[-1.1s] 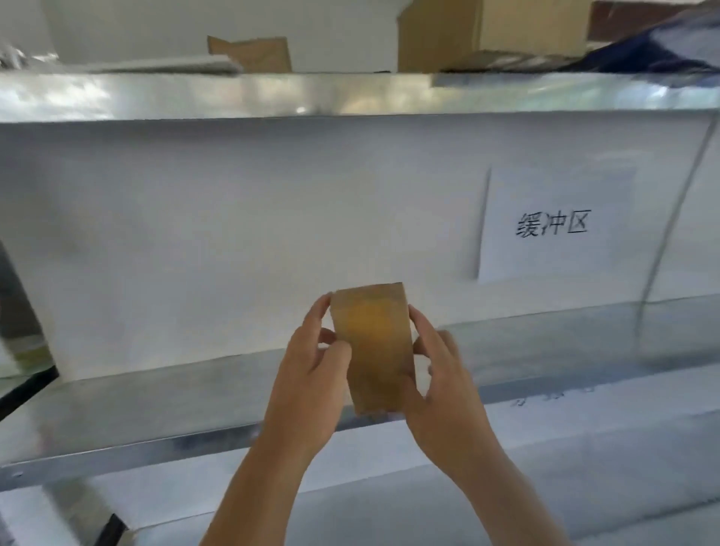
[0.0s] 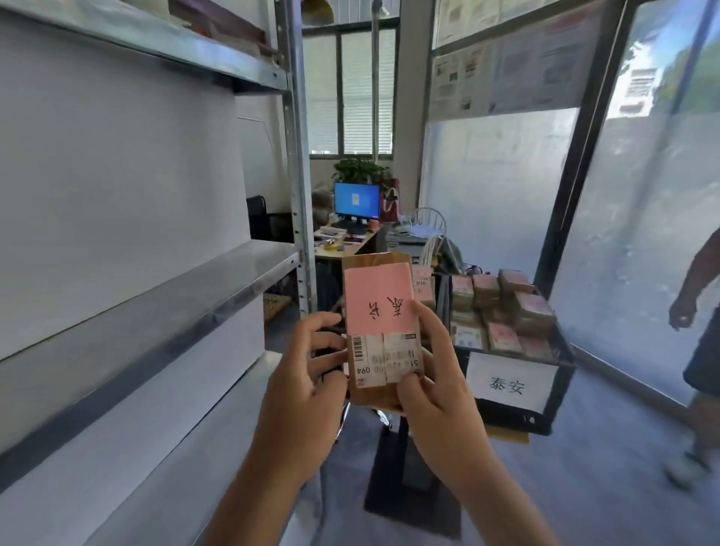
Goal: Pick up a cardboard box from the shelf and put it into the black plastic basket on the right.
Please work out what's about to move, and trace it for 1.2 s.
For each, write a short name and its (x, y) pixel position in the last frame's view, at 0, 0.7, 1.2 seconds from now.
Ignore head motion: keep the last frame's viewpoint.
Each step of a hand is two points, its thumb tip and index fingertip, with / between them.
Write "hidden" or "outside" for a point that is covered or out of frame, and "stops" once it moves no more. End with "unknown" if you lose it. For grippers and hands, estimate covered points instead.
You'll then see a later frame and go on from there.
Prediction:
small cardboard box with pink label: (382, 331) (496, 281) (471, 297)
left hand: (334, 363)/(344, 320) (457, 300)/(478, 280) (447, 260)/(460, 244)
right hand: (400, 374)/(410, 308) (471, 303)/(498, 273) (459, 307)/(473, 293)

